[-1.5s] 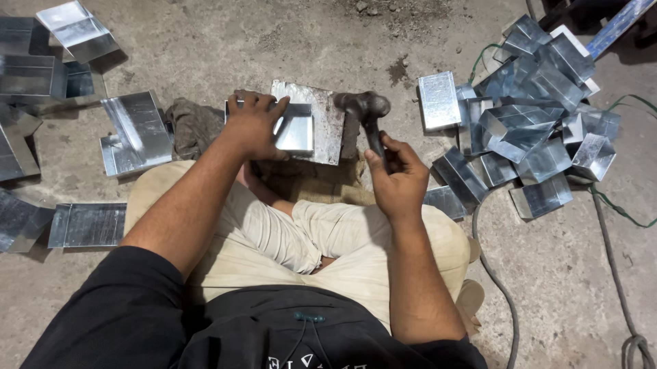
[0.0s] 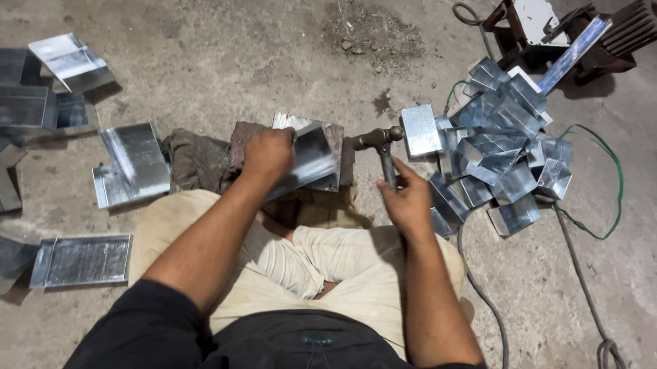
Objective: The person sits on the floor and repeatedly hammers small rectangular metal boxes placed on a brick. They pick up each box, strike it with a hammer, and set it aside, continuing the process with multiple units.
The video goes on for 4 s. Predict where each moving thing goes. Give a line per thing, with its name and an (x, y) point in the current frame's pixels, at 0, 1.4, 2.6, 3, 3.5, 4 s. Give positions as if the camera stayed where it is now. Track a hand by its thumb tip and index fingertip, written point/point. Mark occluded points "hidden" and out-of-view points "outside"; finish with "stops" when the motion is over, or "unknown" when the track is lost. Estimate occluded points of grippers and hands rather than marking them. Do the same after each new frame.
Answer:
ball-peen hammer: (385, 156) (329, 115) (365, 156) (365, 154) (371, 157) (386, 157)
rectangular sheet-metal box: (302, 162) (320, 143) (270, 149) (273, 141) (280, 146) (247, 167)
left hand: (287, 144)/(290, 138) (300, 147)/(297, 118) (287, 145)/(299, 130) (298, 144)/(287, 111) (313, 142)/(289, 115) (297, 174)/(287, 135)
right hand: (377, 180)/(392, 152) (334, 142)/(334, 109) (365, 174)/(371, 150) (366, 180)/(372, 158) (370, 177)/(377, 159) (379, 175)/(390, 158)

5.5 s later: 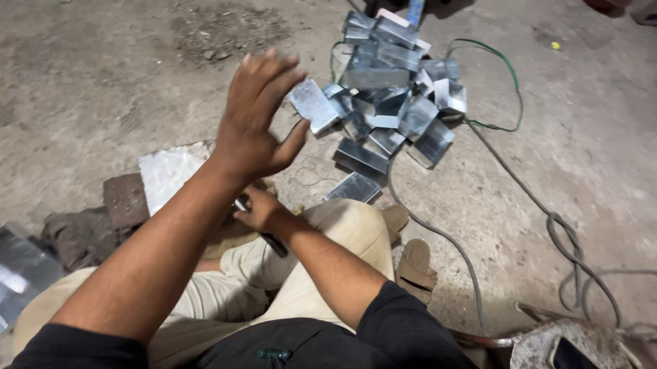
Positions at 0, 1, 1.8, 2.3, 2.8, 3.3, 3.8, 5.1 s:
ball-peen hammer: (255, 218) (260, 185) (216, 158) (214, 164) (217, 160) (228, 166) (208, 159) (236, 175)
rectangular sheet-metal box: (20, 272) (46, 247) (107, 181) (138, 177) (136, 180) (148, 189) (155, 191) (149, 194)
left hand: (304, 122)/(299, 74) (47, 248)/(9, 262) (117, 173)/(125, 165) (147, 173)/(158, 162) (147, 169)/(157, 161) (149, 178)/(157, 164) (185, 186)/(161, 159) (170, 217)/(143, 151)
right hand: (237, 215)/(238, 191) (263, 207)/(270, 181) (242, 196)/(238, 163) (244, 194)/(236, 166) (243, 197)/(233, 166) (248, 205)/(244, 174) (234, 191)/(224, 169) (259, 214)/(254, 189)

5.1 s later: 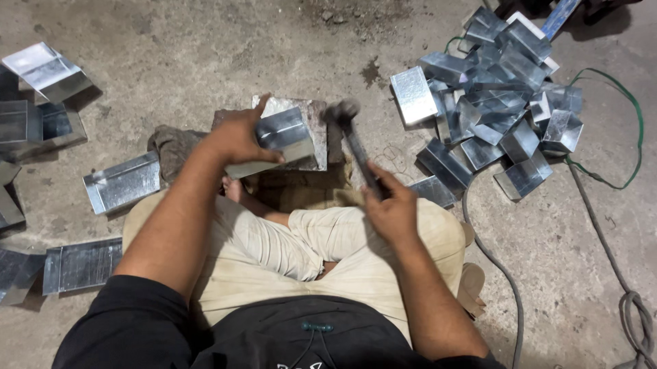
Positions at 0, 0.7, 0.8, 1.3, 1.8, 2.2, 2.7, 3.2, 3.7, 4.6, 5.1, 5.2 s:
ball-peen hammer: (354, 144) (353, 120) (353, 125) (366, 162) (364, 160) (355, 148) (410, 99) (338, 130) (370, 123) (343, 121) (337, 151) (341, 154)
rectangular sheet-metal box: (273, 138) (252, 151) (252, 150) (273, 132) (277, 134) (279, 136) (266, 122) (265, 124) (274, 123) stops
left hand: (278, 165)/(267, 93) (262, 136)/(237, 112) (264, 136)/(236, 112) (286, 161)/(267, 100) (272, 136)/(271, 103) (254, 123)/(261, 112) (268, 119)/(276, 113) (264, 125)/(276, 113) (291, 151)/(266, 91) (281, 164)/(278, 102) stops
right hand: (364, 189)/(368, 163) (356, 173)/(362, 149) (355, 175)/(359, 151) (357, 178)/(366, 165) (355, 179)/(365, 166) (351, 182)/(362, 159) (385, 157)/(399, 143) (353, 170)/(357, 142) (373, 176)/(382, 152) (350, 164)/(355, 145) (351, 182)/(353, 162) (353, 189)/(355, 169)

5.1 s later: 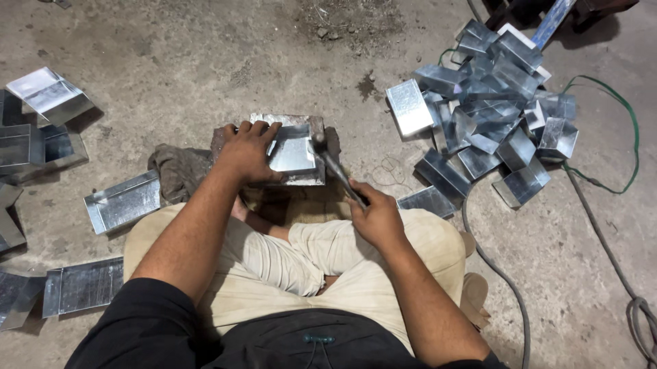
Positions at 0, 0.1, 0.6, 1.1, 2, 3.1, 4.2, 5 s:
ball-peen hammer: (336, 166) (339, 169) (336, 182) (494, 127) (357, 171) (352, 165) (380, 115) (385, 67)
rectangular sheet-metal box: (275, 148) (275, 145) (271, 148) (260, 164) (266, 147) (279, 166) (303, 139) (296, 142)
left hand: (280, 183)/(277, 122) (280, 182)/(277, 122) (278, 180)/(273, 122) (265, 154)/(248, 132) (292, 135)/(260, 113) (284, 152)/(264, 116) (273, 143)/(273, 117) (266, 144)/(275, 121)
right hand: (351, 196)/(352, 177) (353, 203)/(354, 183) (351, 215)/(353, 195) (427, 190)/(456, 170) (354, 197)/(362, 178) (352, 201)/(360, 178) (389, 172)/(401, 142) (377, 138)/(398, 101)

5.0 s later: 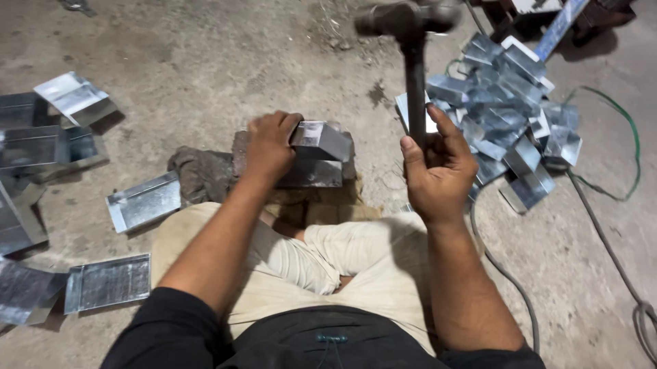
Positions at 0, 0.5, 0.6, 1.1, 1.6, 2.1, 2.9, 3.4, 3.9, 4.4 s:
ball-peen hammer: (415, 72) (355, 143) (357, 142) (367, 145) (346, 158) (354, 166) (356, 157) (341, 155) (335, 169) (339, 143)
rectangular sheet-metal box: (316, 141) (280, 139) (279, 138) (268, 153) (272, 151) (275, 151) (263, 155) (266, 149) (270, 149) (275, 155)
left hand: (287, 143)/(297, 121) (288, 136)/(296, 128) (289, 135)/(296, 129) (287, 145)/(274, 122) (289, 146)/(276, 122) (290, 163)/(275, 125) (302, 189)/(298, 128) (288, 178)/(280, 119) (290, 180)/(282, 120) (295, 183)/(285, 121)
right hand: (403, 137)/(425, 103) (366, 175)/(367, 147) (364, 173)/(366, 146) (374, 180)/(380, 157) (359, 189)/(360, 170) (357, 188)/(361, 169) (356, 183)/(362, 164) (346, 186)/(350, 167) (344, 192)/(349, 175) (349, 168)/(353, 151)

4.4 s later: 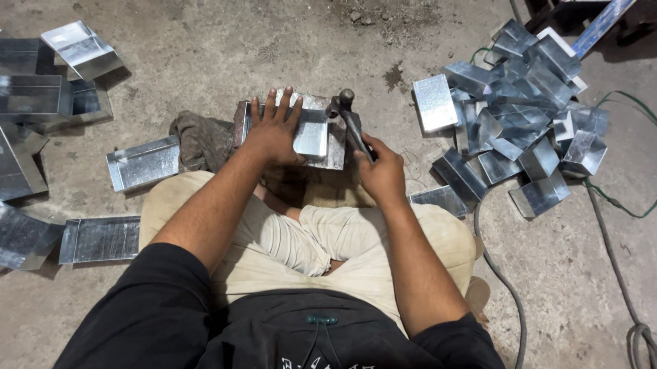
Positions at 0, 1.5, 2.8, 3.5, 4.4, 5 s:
ball-peen hammer: (353, 125) (347, 171) (356, 141) (355, 158) (382, 108) (312, 68)
rectangular sheet-metal box: (286, 132) (579, 97) hidden (511, 82) stops
rectangular sheet-metal box: (101, 239) hidden (127, 223) (243, 104) (307, 107) (307, 107)
left hand: (303, 163)/(299, 97) (576, 90)/(612, 31) (116, 238)/(104, 254) (258, 98)/(270, 92) (289, 107)/(292, 86) (299, 107)/(296, 90)
right hand: (361, 152)/(367, 136) (340, 171)/(345, 151) (362, 161)/(377, 142) (353, 173)/(359, 152) (378, 137)/(390, 109) (330, 98)/(324, 65)

